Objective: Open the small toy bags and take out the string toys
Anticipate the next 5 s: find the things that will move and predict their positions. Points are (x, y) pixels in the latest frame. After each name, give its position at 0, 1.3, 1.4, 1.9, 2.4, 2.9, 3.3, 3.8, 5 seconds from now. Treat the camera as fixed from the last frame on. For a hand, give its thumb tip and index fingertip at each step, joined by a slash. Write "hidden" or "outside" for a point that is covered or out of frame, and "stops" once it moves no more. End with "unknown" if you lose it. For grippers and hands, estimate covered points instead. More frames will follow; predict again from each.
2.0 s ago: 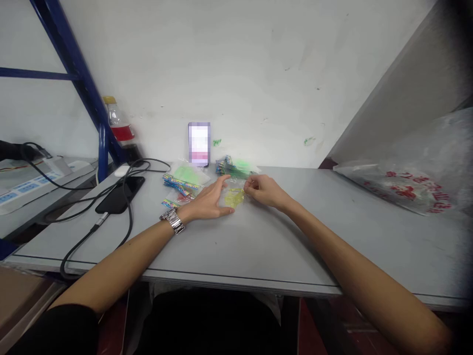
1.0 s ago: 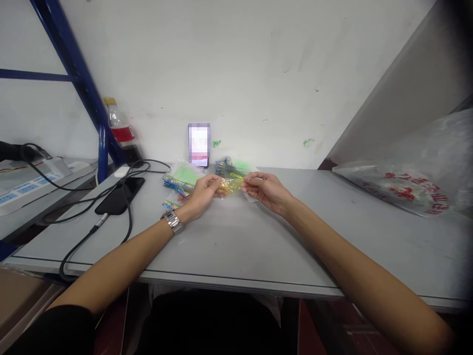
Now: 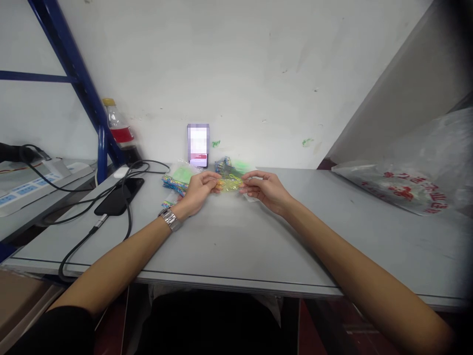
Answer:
yellow string toy on clear film: (231, 183) (230, 184) (230, 184) (229, 184) (231, 189) (230, 195) (230, 196) (232, 192) (233, 183)
left hand: (219, 182)/(221, 178) (225, 183)/(218, 179) (225, 184)/(218, 180) (223, 183)/(214, 180) (230, 185)/(227, 187) (231, 187)/(226, 192) (233, 189)/(227, 194) (235, 188)/(227, 194) (234, 187)/(226, 188)
right hand: (244, 184)/(244, 179) (235, 185)/(243, 183) (235, 185)/(244, 183) (236, 185)/(247, 176) (235, 189)/(239, 184) (234, 191)/(234, 191) (230, 194)/(233, 196) (232, 189)/(237, 190) (235, 181)/(241, 187)

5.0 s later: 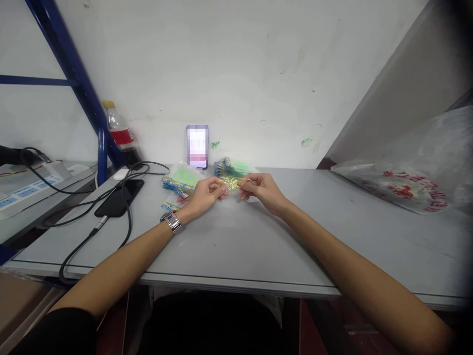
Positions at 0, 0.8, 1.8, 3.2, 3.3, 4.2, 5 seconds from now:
yellow string toy on clear film: (232, 183) (241, 180) (232, 185) (241, 188) (242, 188) (251, 196) (247, 193)
left hand: (233, 188)/(225, 189) (226, 185)/(222, 186) (225, 200)/(216, 201) (224, 196)/(227, 200) (221, 193)/(225, 197) (227, 196)/(232, 196) (226, 192)/(232, 193)
right hand: (235, 182)/(241, 188) (248, 179)/(253, 183) (240, 183)/(245, 190) (247, 184)/(254, 186) (248, 185)/(255, 185) (246, 186)/(256, 190) (252, 189)/(258, 192)

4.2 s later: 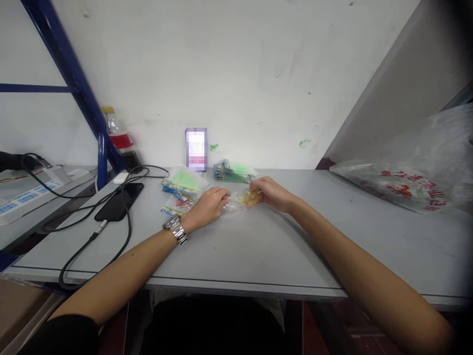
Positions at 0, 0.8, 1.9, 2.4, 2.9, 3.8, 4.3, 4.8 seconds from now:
yellow string toy on clear film: (250, 198) (245, 195) (243, 189) (241, 191) (237, 189) (236, 190) (233, 191) hidden
left hand: (226, 199)/(231, 198) (225, 194)/(231, 195) (226, 194)/(232, 193) (227, 193)/(231, 193) (239, 208)/(231, 182) (223, 204)/(233, 174) (222, 201)/(235, 175) (227, 201)/(237, 174)
right hand: (244, 188)/(254, 191) (250, 191)/(256, 194) (237, 193)/(247, 191) (236, 194)/(244, 192) (232, 189)/(235, 196) (230, 193)/(223, 200) (227, 195)/(226, 202) (226, 196)/(235, 211)

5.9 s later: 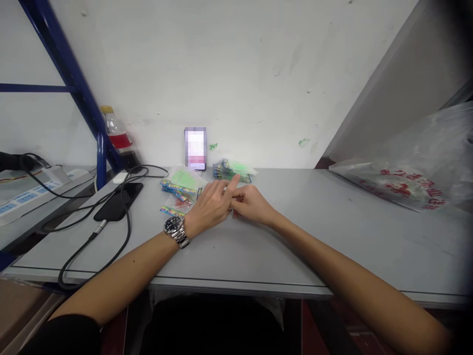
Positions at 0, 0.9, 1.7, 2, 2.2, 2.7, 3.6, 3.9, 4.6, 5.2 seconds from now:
yellow string toy on clear film: hidden (226, 193) (229, 205) (227, 198) (229, 197) (229, 198) (225, 203) (225, 203) (223, 202) (233, 211)
clear toy bag with colorful header: (229, 196) (227, 193) (225, 210) (226, 204) (229, 202) (228, 203) (223, 207) (224, 206) (221, 206) (231, 214)
left hand: (230, 201)/(240, 173) (231, 199)/(225, 169) (224, 184)/(226, 181) (220, 180)/(218, 183) (218, 180)/(217, 178) (216, 181)/(217, 179) (226, 185)/(213, 189) (220, 183)/(210, 190) (212, 185)/(208, 191) (237, 223)/(244, 211)
right hand: (226, 201)/(226, 211) (235, 188)/(231, 181) (232, 182)/(234, 186) (236, 178)/(237, 180) (238, 182)/(238, 177) (243, 181)/(240, 182) (230, 187)/(246, 192) (234, 186)/(246, 191) (241, 184)/(244, 188) (242, 183)/(240, 175)

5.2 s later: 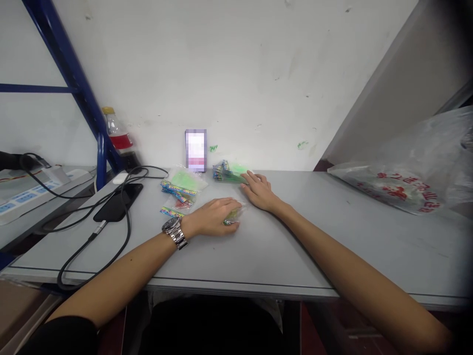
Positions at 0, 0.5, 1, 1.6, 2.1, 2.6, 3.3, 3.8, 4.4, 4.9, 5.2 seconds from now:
yellow string toy on clear film: (234, 213) hidden hidden hidden (183, 181) stops
clear toy bag with colorful header: (231, 216) (177, 183) stops
clear toy bag with colorful header: (235, 170) (237, 170) (251, 165) (234, 177) (241, 175) (241, 201) (244, 202) (241, 205) (242, 215) (237, 207) (240, 204)
green string toy on clear film: hidden (240, 170) (251, 167) (237, 181) (235, 182) (237, 200) (240, 200) (238, 204) (237, 213) (234, 206) (236, 204)
left hand: (236, 224)/(244, 212) (201, 185)/(213, 174) (204, 192)/(197, 176) (210, 185)/(207, 176) (225, 192)/(222, 198) (227, 200)/(220, 201) (225, 188)/(215, 193) (216, 181)/(211, 193) (225, 198)/(223, 202) (216, 187)/(214, 190) (216, 188)/(219, 187)
right hand: (242, 185)/(240, 177) (244, 183)/(240, 183) (257, 173)/(249, 170) (247, 175)/(245, 170) (241, 178)/(240, 178) (235, 184)/(235, 182) (235, 190)/(239, 177) (234, 195)/(233, 182) (233, 203)/(226, 188) (233, 197)/(229, 183) (237, 193)/(232, 180)

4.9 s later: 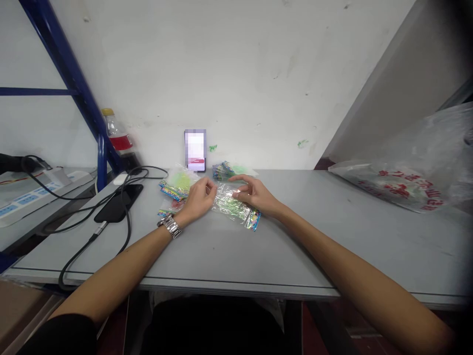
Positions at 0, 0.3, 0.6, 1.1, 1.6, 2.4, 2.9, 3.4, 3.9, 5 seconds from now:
clear toy bag with colorful header: (236, 206) (240, 203) (241, 204) (244, 206) (243, 200) (261, 197) (272, 198) stops
green string toy on clear film: (234, 205) (236, 203) (237, 203) (238, 205) (226, 196) (226, 199) (228, 200) (230, 201) (222, 204) (223, 200)
left hand: (216, 186)/(214, 190) (215, 188)/(218, 187) (223, 191)/(224, 192) (231, 199)/(227, 202) (215, 188)/(215, 193) (223, 203)/(225, 206) (226, 202)/(222, 207) (224, 205)/(226, 208) (221, 198)/(222, 203) (212, 189)/(212, 192)
right hand: (232, 197)/(228, 183) (236, 192)/(232, 179) (238, 191)/(233, 178) (235, 193)/(231, 180) (238, 187)/(238, 187) (257, 184)/(254, 182) (240, 202)/(237, 200) (242, 205)/(239, 204) (238, 210)/(232, 210) (237, 213)/(236, 215)

